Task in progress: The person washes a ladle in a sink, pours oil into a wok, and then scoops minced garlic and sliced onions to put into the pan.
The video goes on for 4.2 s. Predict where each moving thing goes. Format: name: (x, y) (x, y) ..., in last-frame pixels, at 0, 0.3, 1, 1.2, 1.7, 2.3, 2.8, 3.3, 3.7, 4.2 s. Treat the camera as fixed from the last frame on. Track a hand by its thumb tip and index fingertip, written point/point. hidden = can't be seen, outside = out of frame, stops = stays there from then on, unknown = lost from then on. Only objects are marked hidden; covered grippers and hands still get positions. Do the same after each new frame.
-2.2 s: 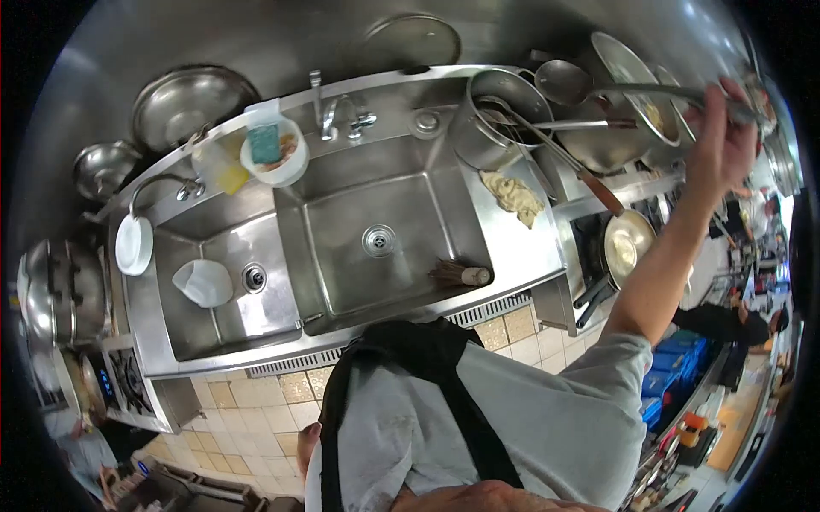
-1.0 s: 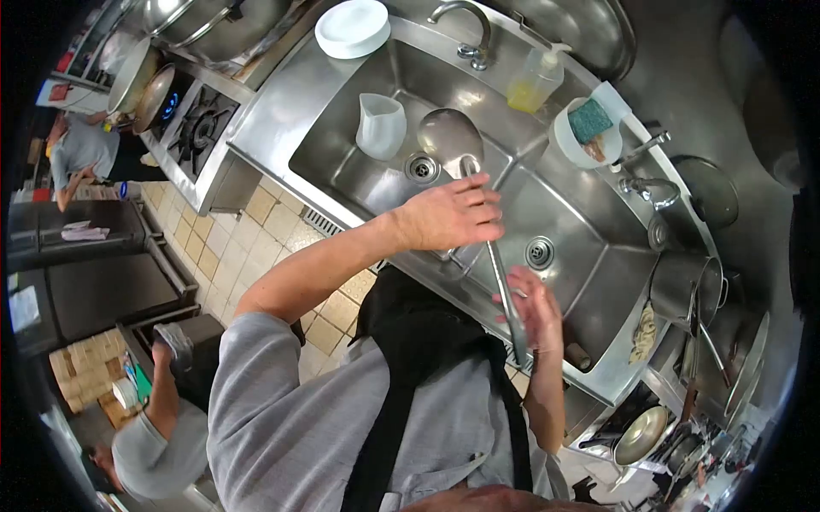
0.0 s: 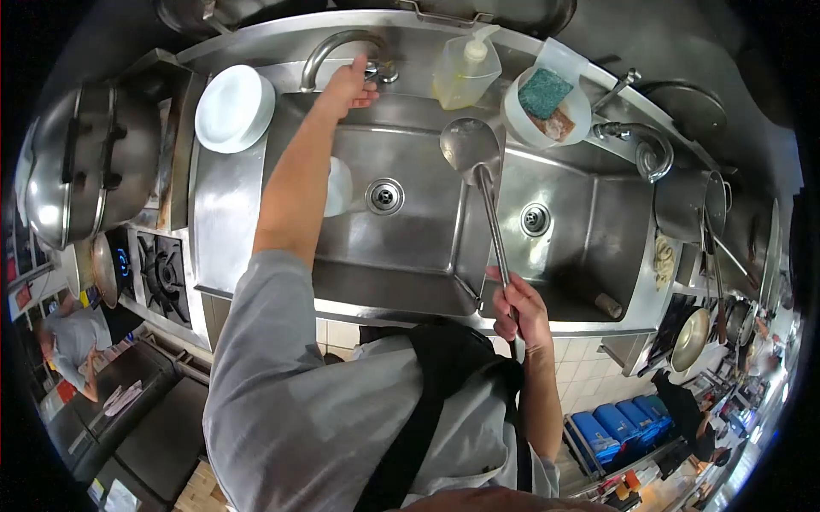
long steel ladle: (491, 218) (469, 235) (455, 221) (454, 216) (455, 224) (453, 216) (468, 213) (443, 212) (446, 207) (469, 212)
curved steel faucet spout: (336, 41) (332, 43) (410, 48) stops
left hand: (362, 58)/(361, 69) (305, 61)/(320, 65) (444, 115)/(426, 109) (437, 107)/(436, 110) (444, 128)/(447, 128) (444, 130)/(458, 130) (396, 109)/(424, 132) (435, 116)/(437, 127) (442, 132)/(444, 130) (445, 111)/(451, 125)
right hand: (510, 287)/(491, 273) (493, 289)/(474, 277) (468, 271)/(449, 260) (456, 272)/(443, 259) (461, 285)/(448, 269) (462, 283)/(447, 262) (473, 280)/(478, 257) (459, 282)/(464, 265) (463, 260)/(471, 242) (486, 275)/(493, 256)

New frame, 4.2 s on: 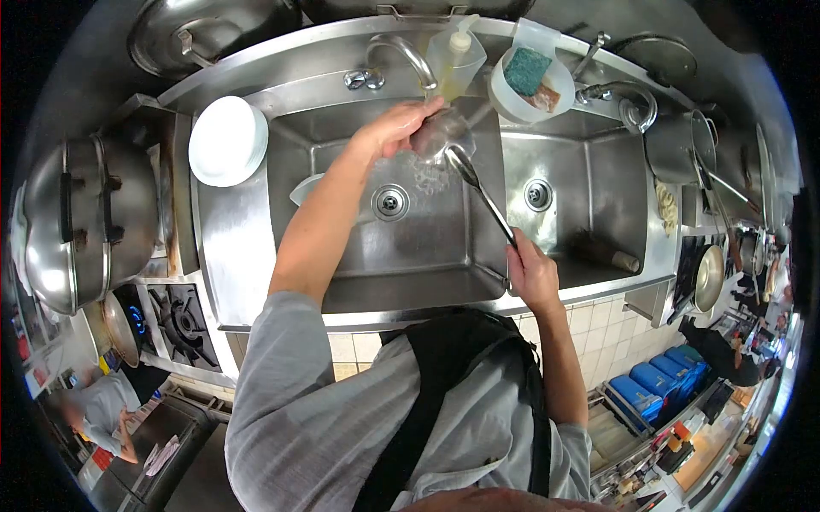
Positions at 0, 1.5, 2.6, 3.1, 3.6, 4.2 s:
long steel ladle: (484, 195) (512, 217) (480, 197) (477, 187) (458, 191) (457, 191)
green and blue scouring sponge: (525, 70) (508, 111) (415, 121) (426, 127) (413, 126) (409, 129)
left hand: (442, 103)/(449, 116) (513, 125)/(520, 94) (418, 127)/(422, 115) (399, 131)/(412, 109) (412, 117)/(421, 113) (413, 116)/(416, 118)
right hand: (513, 250)/(516, 231) (520, 273)/(522, 272) (501, 245)/(509, 238) (488, 233)/(469, 242) (479, 235)/(456, 253) (465, 233)/(464, 253)

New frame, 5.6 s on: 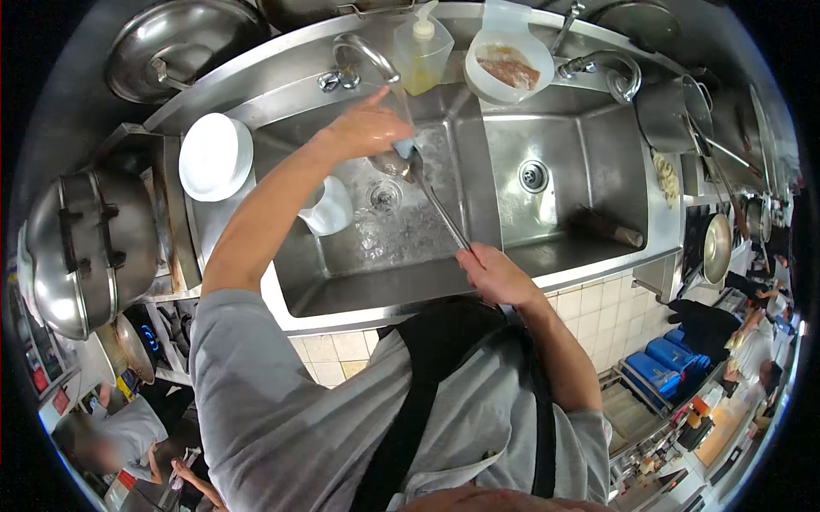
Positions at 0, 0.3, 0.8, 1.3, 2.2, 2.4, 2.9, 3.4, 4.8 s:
long steel ladle: (438, 207) (453, 206) (455, 196) (442, 211) (440, 218) (438, 214) (452, 180) (471, 168) (461, 180)
green and blue scouring sponge: (401, 143) (415, 137) (392, 121) (415, 124) (468, 122) (517, 54) (493, 55) stops
left hand: (393, 142)/(399, 140) (407, 148)/(418, 138) (403, 124)/(380, 108) (405, 134)/(403, 116) (480, 132)/(465, 106) (533, 71)/(513, 49) (419, 117)/(413, 121) (458, 118)/(459, 112) (427, 113)/(427, 113)
right hand: (460, 253)/(469, 271) (471, 255)/(478, 273) (468, 240)/(470, 258) (448, 242)/(453, 260) (456, 252)/(465, 272) (453, 251)/(464, 259) (490, 225)/(496, 214) (512, 216)/(518, 202) (476, 238)/(469, 231)

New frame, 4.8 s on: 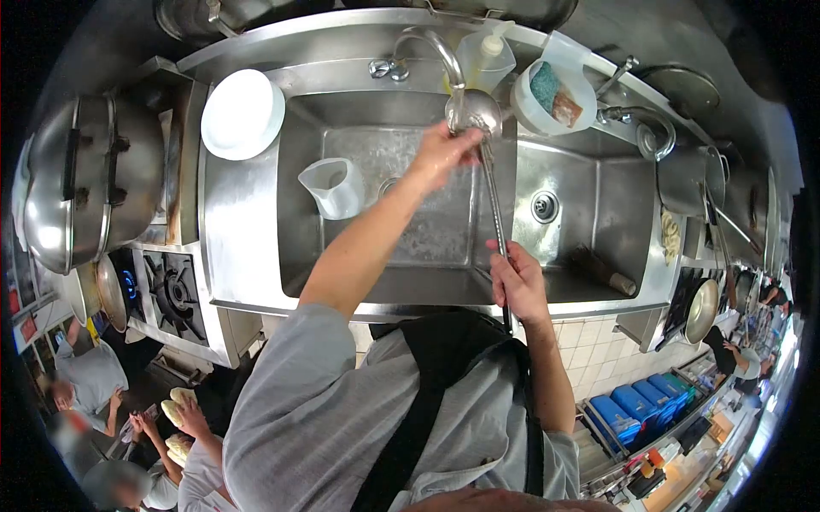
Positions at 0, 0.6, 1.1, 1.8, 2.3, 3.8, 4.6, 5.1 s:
long steel ladle: (493, 198) (496, 208) (492, 214) (495, 206) (503, 230) (499, 219) (442, 184) (410, 164)
left hand: (473, 126)/(472, 125) (491, 138)/(488, 139) (464, 141)/(467, 143) (473, 128)/(469, 107) (455, 93)/(461, 100) (458, 122)/(460, 106) (437, 194)/(438, 183) (414, 165)/(416, 158)
right hand: (496, 257)/(489, 249) (500, 267)/(493, 258) (492, 266)/(484, 257) (499, 264)/(501, 254) (510, 271)/(493, 274) (510, 282)/(510, 260) (464, 186)/(461, 174) (423, 109)/(418, 108)

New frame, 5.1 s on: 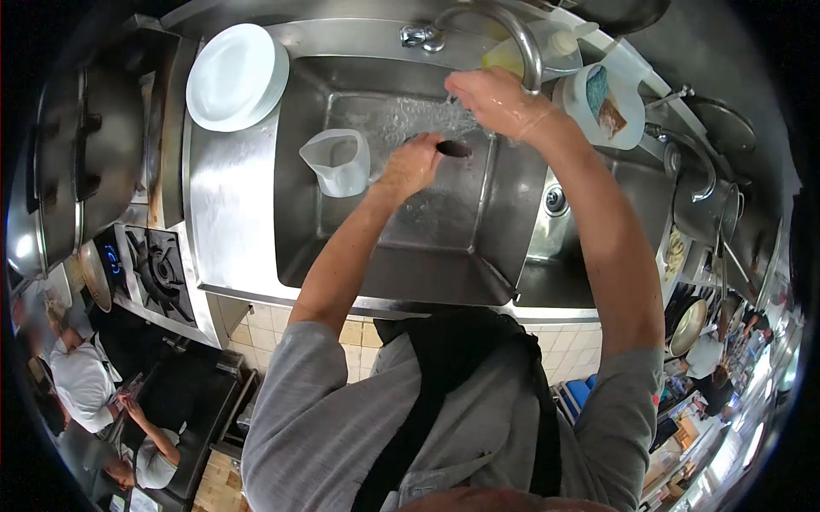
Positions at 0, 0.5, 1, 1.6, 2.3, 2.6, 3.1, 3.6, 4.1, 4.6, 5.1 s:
long steel ladle: (433, 151) (496, 133) (522, 194) (505, 226) (517, 237) (512, 243) (495, 255) (519, 273) (524, 269) (544, 264) (540, 274)
left hand: (438, 153)/(440, 144) (490, 138)/(489, 127) (531, 189)/(537, 162) (506, 207)/(510, 184) (538, 133)/(534, 121) (472, 75)/(485, 96) (390, 23)/(399, 39) (416, 23)/(427, 46) (427, 43)/(418, 45) (405, 65)/(391, 33) (399, 275)/(359, 223)
right hand: (465, 96)/(457, 93) (526, 158)/(522, 137) (534, 205)/(505, 202) (505, 228)/(496, 219) (522, 290)/(531, 260) (525, 303)/(532, 276) (518, 315)/(520, 287) (520, 326)/(532, 298) (527, 324)/(537, 297) (540, 326)/(555, 306) (530, 331)/(535, 325)

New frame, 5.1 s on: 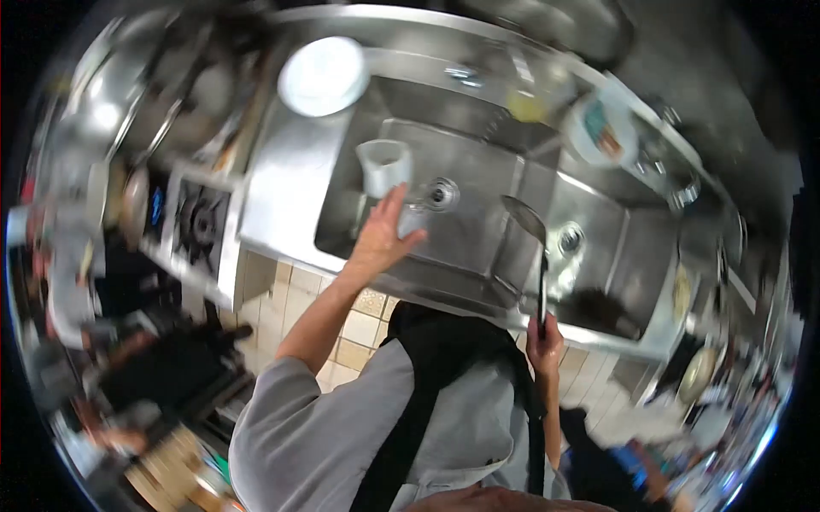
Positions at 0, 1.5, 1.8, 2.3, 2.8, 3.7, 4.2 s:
long steel ladle: (543, 266) (569, 308) (612, 388) (565, 441) (529, 468) (528, 502) (520, 503)
left hand: (422, 235)/(400, 184) (418, 316)/(416, 313) (435, 296)/(431, 292) (507, 316)/(502, 310) (551, 384)/(547, 377) (623, 463)/(625, 461) outside
right hand: (533, 322)/(538, 316) (567, 363)/(572, 357) (575, 414)/(576, 412) (536, 450)/(534, 447) (511, 471)/(508, 469) (526, 500)/(522, 499) (518, 501)/(517, 500)

